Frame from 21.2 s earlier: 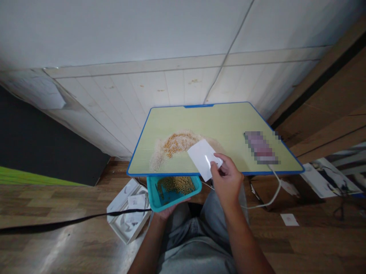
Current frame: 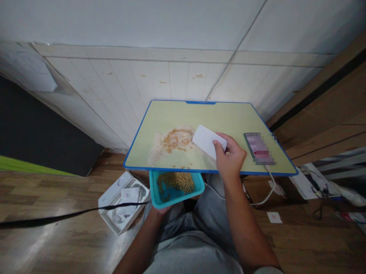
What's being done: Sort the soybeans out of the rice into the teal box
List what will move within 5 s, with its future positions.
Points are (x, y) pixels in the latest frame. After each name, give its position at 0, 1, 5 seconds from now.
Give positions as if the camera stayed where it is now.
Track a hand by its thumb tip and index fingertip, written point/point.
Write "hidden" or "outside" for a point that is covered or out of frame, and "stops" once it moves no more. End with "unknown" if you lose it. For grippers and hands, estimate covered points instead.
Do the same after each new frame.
white plastic card: (209, 142) (208, 140) (188, 147)
right hand: (216, 141)/(214, 136) (213, 140)/(213, 134) (194, 144)/(192, 140)

